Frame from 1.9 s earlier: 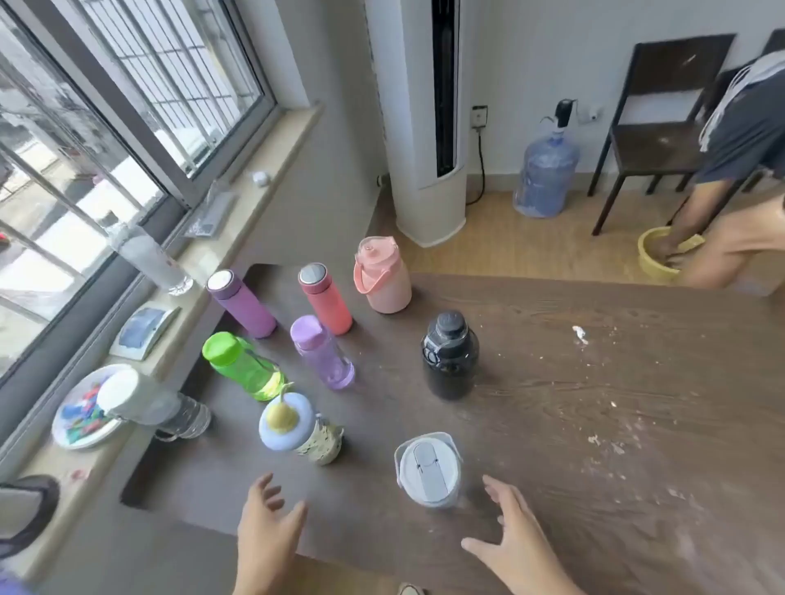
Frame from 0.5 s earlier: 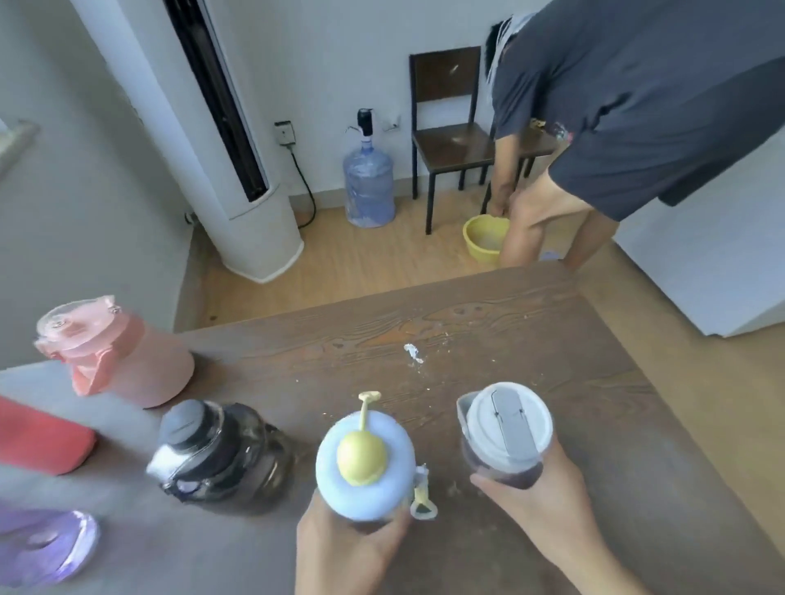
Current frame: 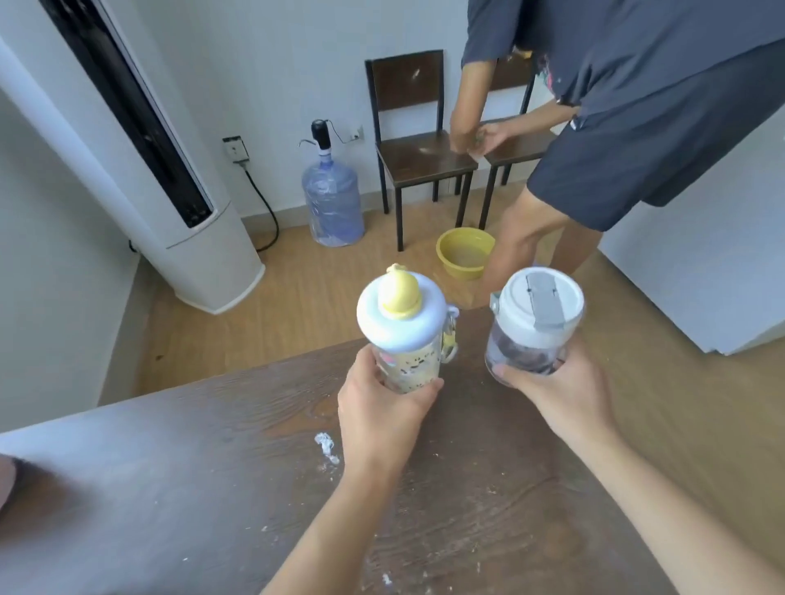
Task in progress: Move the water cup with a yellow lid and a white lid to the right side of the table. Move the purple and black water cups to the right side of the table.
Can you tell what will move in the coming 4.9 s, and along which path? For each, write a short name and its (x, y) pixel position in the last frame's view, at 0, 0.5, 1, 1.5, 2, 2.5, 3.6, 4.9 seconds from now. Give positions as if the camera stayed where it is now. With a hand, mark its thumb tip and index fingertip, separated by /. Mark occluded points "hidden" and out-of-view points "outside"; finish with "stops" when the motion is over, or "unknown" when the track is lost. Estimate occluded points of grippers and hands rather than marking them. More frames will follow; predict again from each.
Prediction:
wide clear bottle with white and grey lid: (534, 325) (525, 311) (515, 318) stops
translucent purple bottle: outside outside outside outside outside outside (442, 476) hidden
large black bottle: outside outside outside outside outside outside (622, 463) hidden
left hand: (436, 382)/(403, 359) (443, 380)/(395, 339) outside/(287, 560) outside outside outside (471, 559)/(420, 487) outside
right hand: (496, 373)/(525, 341) (488, 360)/(517, 322) (393, 567)/(408, 495) outside outside outside (592, 551)/(643, 510) outside

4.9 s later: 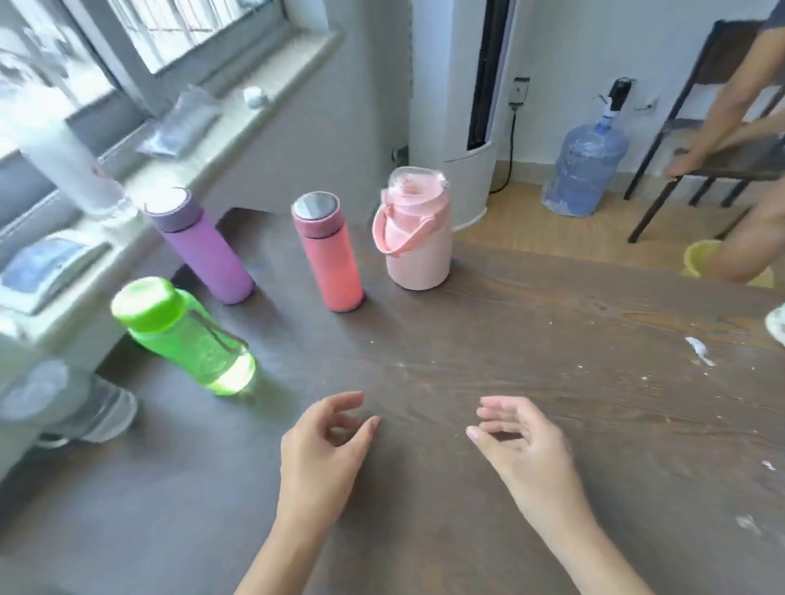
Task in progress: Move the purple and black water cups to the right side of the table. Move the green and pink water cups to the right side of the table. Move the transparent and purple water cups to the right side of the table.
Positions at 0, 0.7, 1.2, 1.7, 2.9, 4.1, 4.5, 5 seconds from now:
green bottle: (184, 335) (206, 336) (231, 342) (507, 401) outside hidden hidden hidden
pink thermos with steel top: (328, 252) (328, 252) (348, 272) (684, 422) outside hidden hidden hidden
purple thermos with steel top: (200, 247) (200, 247) (200, 247) (200, 247) (200, 247) (200, 247) (200, 247) (222, 250)
left hand: (376, 421)/(367, 402) (239, 380)/(206, 346) (268, 385)/(241, 364) (546, 476)/(531, 439) outside (165, 467)/(143, 456) (125, 422)/(85, 416) (144, 416)/(103, 404)
right hand: (470, 438)/(479, 412) (314, 320)/(350, 303) (336, 322)/(365, 297) (600, 466)/(641, 453) outside (287, 390)/(292, 378) (222, 308)/(252, 281) (215, 301)/(246, 280)

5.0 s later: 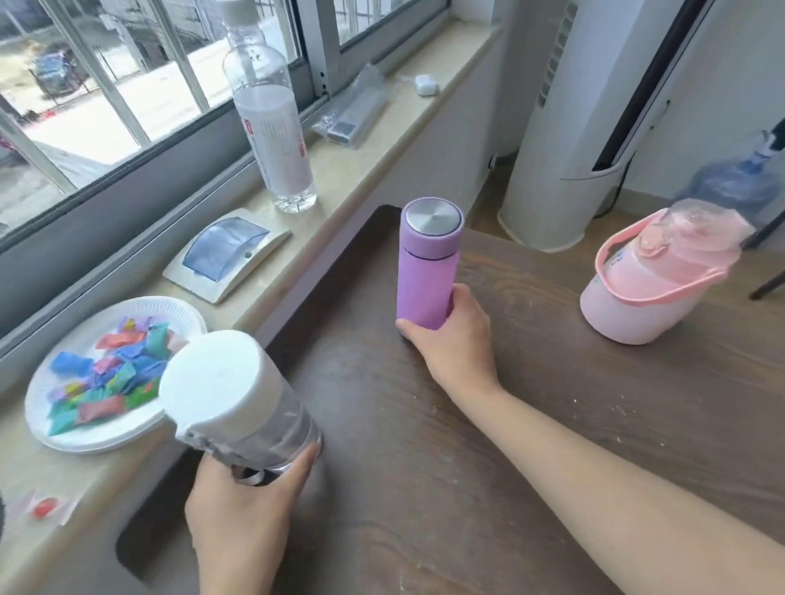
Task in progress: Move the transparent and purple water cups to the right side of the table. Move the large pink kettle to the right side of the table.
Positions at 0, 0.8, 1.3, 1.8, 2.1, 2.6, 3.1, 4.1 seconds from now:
tall clear bottle with white lid: (239, 405) outside outside outside outside stops
purple thermos with steel top: (428, 264) outside outside outside outside stops
large pink kettle with handle: (660, 274) (660, 274) (660, 274) (660, 274) (660, 274) (660, 274) (655, 270) outside
left hand: (325, 451)/(276, 424) outside outside outside outside (623, 369)/(592, 335) (622, 347)/(600, 289) outside
right hand: (400, 320)/(432, 299) outside outside outside outside (695, 376)/(705, 339) (638, 339)/(667, 296) outside

